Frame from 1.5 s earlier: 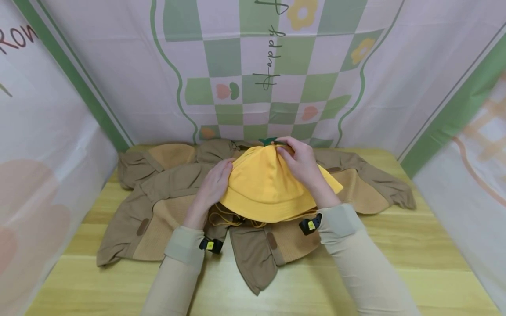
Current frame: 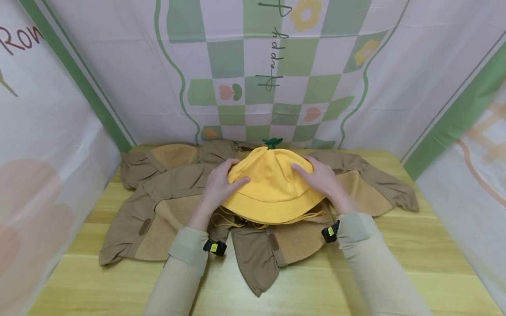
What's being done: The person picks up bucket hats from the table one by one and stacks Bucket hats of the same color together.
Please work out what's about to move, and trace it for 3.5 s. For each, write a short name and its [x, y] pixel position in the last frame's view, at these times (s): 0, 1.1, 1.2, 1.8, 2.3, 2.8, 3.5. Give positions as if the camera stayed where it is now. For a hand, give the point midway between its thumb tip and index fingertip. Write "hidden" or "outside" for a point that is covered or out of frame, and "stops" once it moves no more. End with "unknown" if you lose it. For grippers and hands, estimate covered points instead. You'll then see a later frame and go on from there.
stack of yellow bucket hats: [273, 184] [275, 183] [275, 183] [274, 182] [284, 175] [294, 168] [312, 163]
left hand: [257, 170] [256, 169] [255, 169] [246, 178] [248, 162] [259, 159] [290, 167]
right hand: [308, 160] [317, 172] [317, 173] [320, 174] [331, 173] [341, 169] [359, 169]

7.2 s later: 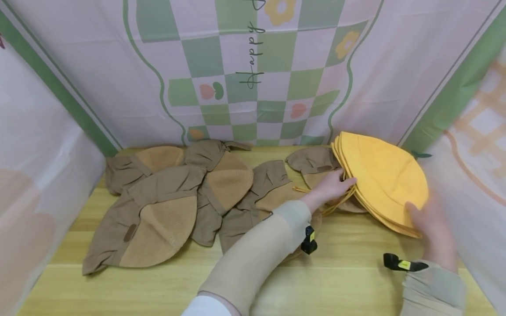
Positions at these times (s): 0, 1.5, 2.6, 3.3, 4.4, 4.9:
stack of yellow bucket hats: [382, 182] [378, 178] [378, 177] [375, 175] [375, 168] [375, 177]
brown bucket hat with tan crown: [319, 169] [323, 172] [326, 175] [330, 175] [328, 166] [297, 166]
left hand: [365, 174] [325, 182] [328, 172] [331, 173] [319, 153] [282, 146]
right hand: [434, 194] [391, 189] [377, 192] [377, 192] [393, 180] [383, 190]

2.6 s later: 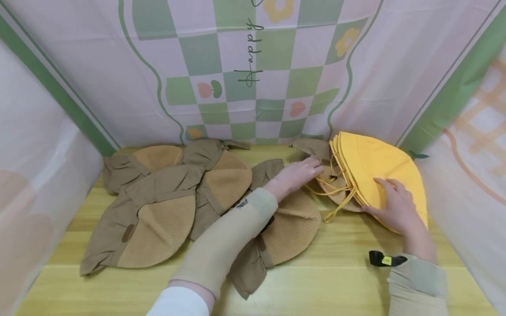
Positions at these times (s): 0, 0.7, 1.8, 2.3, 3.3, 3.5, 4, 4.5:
brown bucket hat with tan crown: [326, 174] [329, 174] [327, 165] [296, 165] [284, 176] [283, 177] [285, 175] [289, 177]
left hand: [328, 171] [330, 172] [318, 152] [281, 145] [274, 155] [274, 153] [289, 182] [295, 183]
right hand: [377, 192] [376, 192] [393, 179] [383, 189] [299, 173] [300, 173] [302, 165] [302, 149]

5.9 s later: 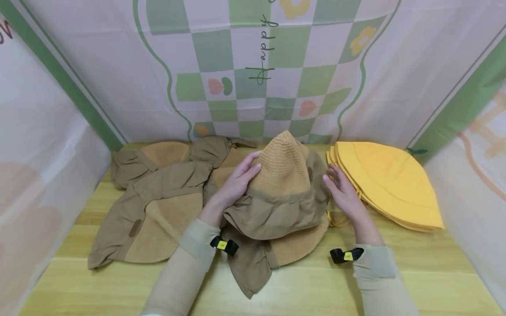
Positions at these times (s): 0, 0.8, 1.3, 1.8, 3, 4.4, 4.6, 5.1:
brown bucket hat with tan crown: [281, 186] [278, 195] [272, 188] [259, 183] [246, 174] [247, 176] [243, 177] [245, 183]
brown bucket hat with tan crown: [275, 250] [275, 250] [275, 250] [275, 250] [294, 221] [354, 186] [361, 179] [327, 191]
left hand: [275, 159] [275, 166] [251, 157] [237, 147] [228, 146] [229, 148] [230, 149] [242, 151]
right hand: [338, 169] [331, 166] [331, 172] [324, 179] [344, 178] [417, 140] [430, 137] [387, 138]

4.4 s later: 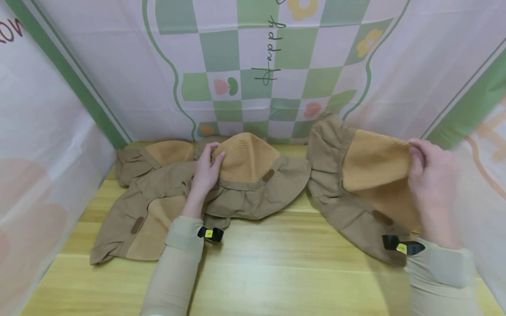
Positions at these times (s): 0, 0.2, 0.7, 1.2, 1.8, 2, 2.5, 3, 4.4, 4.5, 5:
brown bucket hat with tan crown: [251, 176] [247, 177] [249, 183] [245, 180] [245, 158] hidden hidden hidden hidden hidden hidden
brown bucket hat with tan crown: [365, 184] [373, 178] [344, 187] [317, 194] [276, 196] [274, 196] [273, 196] [277, 196] [299, 196] [300, 197] [305, 199]
left hand: [233, 148] [234, 149] [246, 151] [251, 149] [263, 163] [266, 168] [269, 169] [271, 167] [278, 165] [279, 166] [274, 173]
right hand: [423, 142] [436, 140] [393, 140] [340, 145] [293, 151] [287, 149] [285, 148] [312, 140] [341, 176] [343, 177] [347, 178]

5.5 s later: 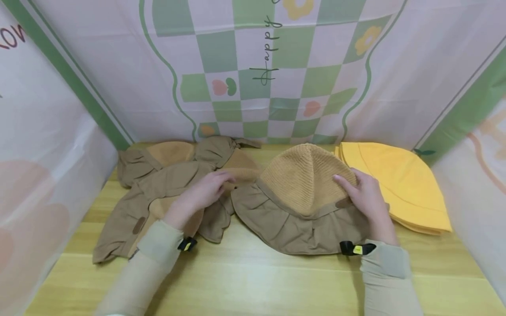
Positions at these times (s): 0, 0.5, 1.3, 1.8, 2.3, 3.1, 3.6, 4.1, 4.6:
brown bucket hat with tan crown: [302, 199] [302, 199] [301, 199] [297, 198] [296, 197] [297, 198] [299, 200] [305, 202] [321, 210]
brown bucket hat with tan crown: [148, 209] [148, 205] [164, 214] [168, 209] [188, 203] [202, 197] [216, 193] [235, 190] [263, 186]
left hand: [240, 185] [219, 199] [204, 191] [202, 173] [206, 160] [215, 151] [226, 145] [235, 140] [251, 144]

